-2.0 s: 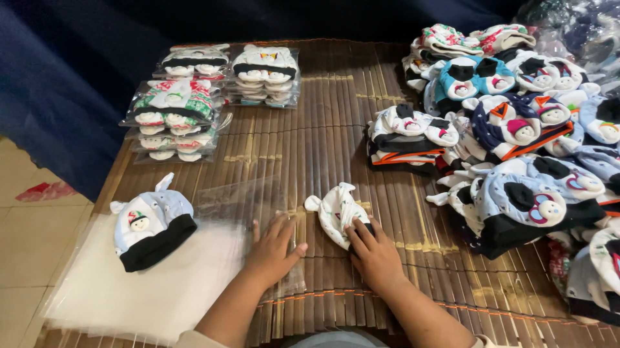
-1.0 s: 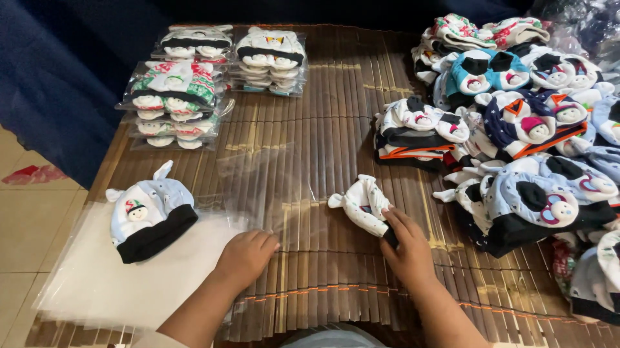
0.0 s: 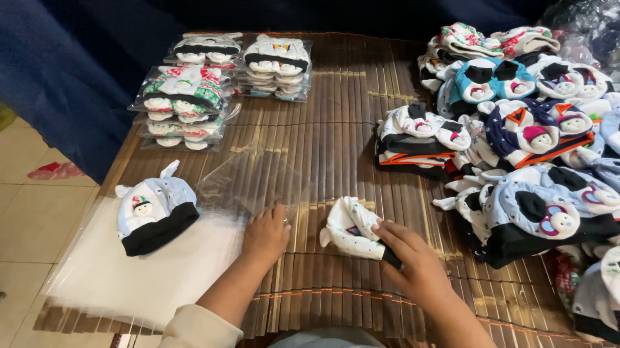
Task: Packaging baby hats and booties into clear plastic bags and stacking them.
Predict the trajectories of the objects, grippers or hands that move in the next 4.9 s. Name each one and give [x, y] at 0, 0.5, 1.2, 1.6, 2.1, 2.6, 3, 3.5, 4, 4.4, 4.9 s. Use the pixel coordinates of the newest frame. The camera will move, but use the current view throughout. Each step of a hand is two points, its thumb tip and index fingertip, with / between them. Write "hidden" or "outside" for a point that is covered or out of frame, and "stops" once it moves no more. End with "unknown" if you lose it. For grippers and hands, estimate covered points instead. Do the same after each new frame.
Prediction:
white eared baby hat with blue-red bunny and tucked-in booties: [356, 230] [333, 254] [352, 234] [331, 238] [332, 232] [335, 229] [336, 230] [338, 231] [326, 240] [339, 226] [340, 218]
clear plastic bag: [254, 187] [272, 189] [278, 193] [273, 192] [279, 187] [285, 181] [288, 178] [294, 181] [285, 193] [297, 193] [316, 195]
left hand: [286, 226]/[280, 214] [297, 236]/[290, 219] [309, 241]/[316, 225] [314, 242]/[319, 219] [313, 242]/[318, 216] [314, 240]/[323, 215] [315, 237]/[325, 215] [317, 238]/[326, 215] [317, 243]/[327, 215] [324, 244]/[334, 221] [349, 257]/[358, 232]
right hand: [386, 266]/[376, 229] [367, 278]/[352, 245] [369, 255]/[378, 230] [340, 272]/[344, 239] [336, 270]/[339, 238] [336, 269]/[339, 238] [336, 266]/[338, 240] [335, 268]/[337, 240] [336, 274]/[326, 245] [346, 254]/[358, 227] [351, 251]/[367, 230]

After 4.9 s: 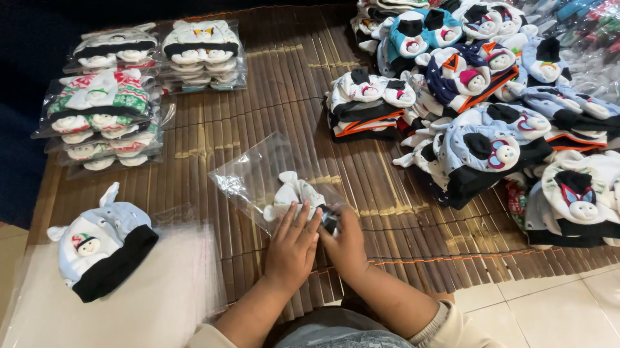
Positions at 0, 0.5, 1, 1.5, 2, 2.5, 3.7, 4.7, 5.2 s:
white eared baby hat with blue-red bunny and tucked-in booties: [301, 201] [297, 193] [292, 190] [281, 194] [284, 187] [288, 192] [280, 177] [282, 179] [288, 179]
clear plastic bag: [271, 184] [278, 181] [274, 181] [268, 186] [281, 186] [284, 194] [285, 189] [288, 191] [292, 207]
left hand: [317, 237]/[320, 210] [316, 238]/[319, 212] [315, 240]/[318, 213] [303, 234]/[306, 206] [321, 241]/[327, 213] [318, 243]/[322, 216] [318, 245]/[325, 220] [253, 223]/[236, 202] [280, 190]/[273, 164]
right hand: [319, 230]/[330, 207] [317, 236]/[319, 207] [316, 229]/[322, 199] [306, 236]/[304, 210] [302, 227]/[308, 202] [305, 248]/[292, 219] [275, 223]/[267, 205] [332, 200]/[337, 199] [292, 183]/[293, 162]

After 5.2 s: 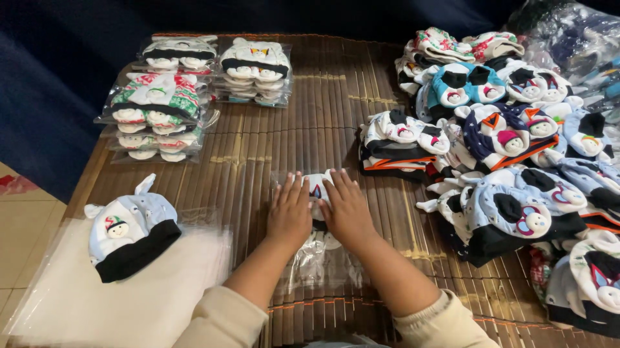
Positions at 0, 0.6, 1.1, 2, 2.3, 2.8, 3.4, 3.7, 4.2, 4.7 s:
clear plastic bag: [317, 224] [313, 224] [314, 224] [315, 224] [317, 225] [317, 225] [316, 224] [317, 220] [319, 206] [318, 204]
left hand: [306, 205]/[305, 179] [310, 210]/[311, 182] [311, 206]/[311, 179] [274, 245]/[269, 247] [268, 247]/[267, 245] [269, 251]/[270, 249] [277, 249]/[271, 235] [273, 242]/[267, 223] [270, 233]/[270, 220] [274, 235]/[275, 226]
right hand: [321, 201]/[325, 181] [316, 207]/[317, 182] [315, 205]/[319, 179] [357, 241]/[360, 235] [359, 244]/[361, 239] [360, 244]/[360, 241] [359, 241]/[357, 239] [362, 240]/[362, 238] [368, 231]/[367, 228] [362, 236]/[363, 233]

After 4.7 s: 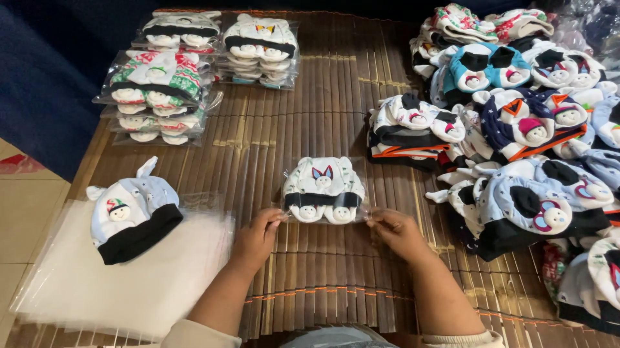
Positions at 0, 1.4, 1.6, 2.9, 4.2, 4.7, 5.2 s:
white eared baby hat with blue-red bunny and tucked-in booties: [324, 189] [327, 199] [327, 198] [325, 200] [321, 210] [323, 223] [294, 174]
clear plastic bag: [324, 192] [327, 203] [327, 202] [325, 204] [323, 212] [325, 223] [295, 175]
left hand: [278, 223]/[279, 213] [324, 185]/[324, 164] [325, 186]/[326, 163] [323, 187]/[322, 166] [285, 232]/[280, 233] [294, 218]/[291, 217] [264, 175]/[254, 158]
right hand: [367, 227]/[369, 223] [329, 191]/[338, 169] [329, 193]/[334, 169] [328, 193]/[331, 171] [317, 258]/[318, 208] [321, 265]/[321, 225] [339, 269]/[341, 231]

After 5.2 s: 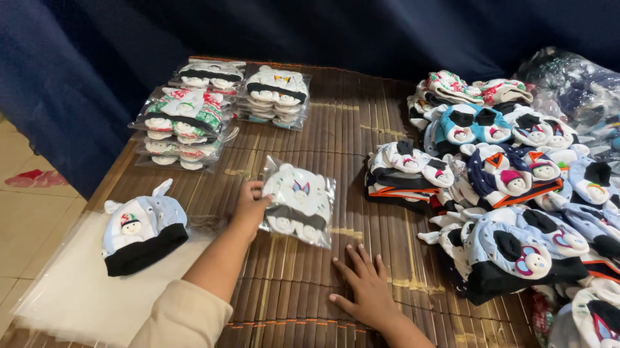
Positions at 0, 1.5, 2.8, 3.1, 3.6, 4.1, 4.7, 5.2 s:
white eared baby hat with blue-red bunny and tucked-in booties: [297, 201] [264, 151] stops
clear plastic bag: [297, 202] [263, 152] stops
white patterned baby hat with pink-capped face and black brim: [398, 174] [398, 174] [398, 174] [398, 174] [391, 170] [394, 165] [403, 148] [393, 125]
left hand: [269, 200]/[261, 184] [283, 179]/[277, 156] [305, 213]/[295, 192] stops
right hand: [332, 296]/[337, 259] [331, 299]/[339, 263] [406, 227]/[405, 201] [428, 191]/[425, 162] [419, 180]/[408, 163] [426, 169]/[418, 158] [429, 152]/[425, 138] [417, 127]/[415, 113]

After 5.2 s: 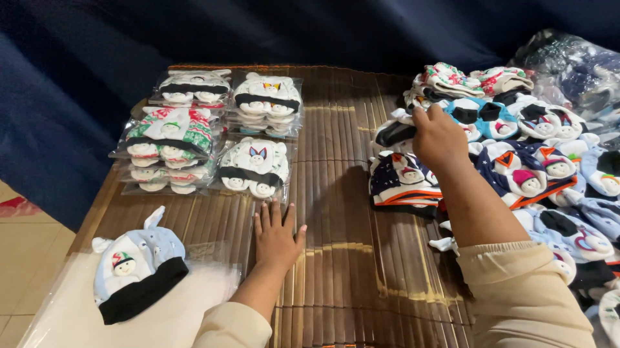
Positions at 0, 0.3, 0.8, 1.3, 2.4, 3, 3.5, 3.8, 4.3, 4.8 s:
white patterned baby hat with pink-capped face and black brim: [395, 130] [331, 170] [342, 234] [345, 237] [341, 243] [338, 240] [341, 245] [345, 243] [352, 215] [342, 250]
white baby bootie with black cuff and pink face: hidden hidden [329, 246] [335, 258] [278, 228] stops
white baby bootie with black cuff and pink face: hidden hidden hidden hidden [405, 242] [408, 254] stops
left hand: [306, 227]/[293, 206] [304, 226]/[293, 203] [303, 226]/[290, 201] [313, 248]/[311, 222] [277, 255]/[277, 232] [313, 265]/[308, 252] [316, 248]/[307, 241] [305, 261]/[307, 241] [300, 227]/[310, 201] [316, 271]/[325, 246]
right hand: [420, 130]/[417, 115] [352, 169]/[342, 155] [341, 276]/[320, 256] [348, 287]/[334, 262] [396, 263]/[388, 242] [363, 270]/[362, 255] [372, 267]/[368, 253] [388, 263]/[378, 251] [405, 231]/[389, 216] [387, 282]/[381, 257]

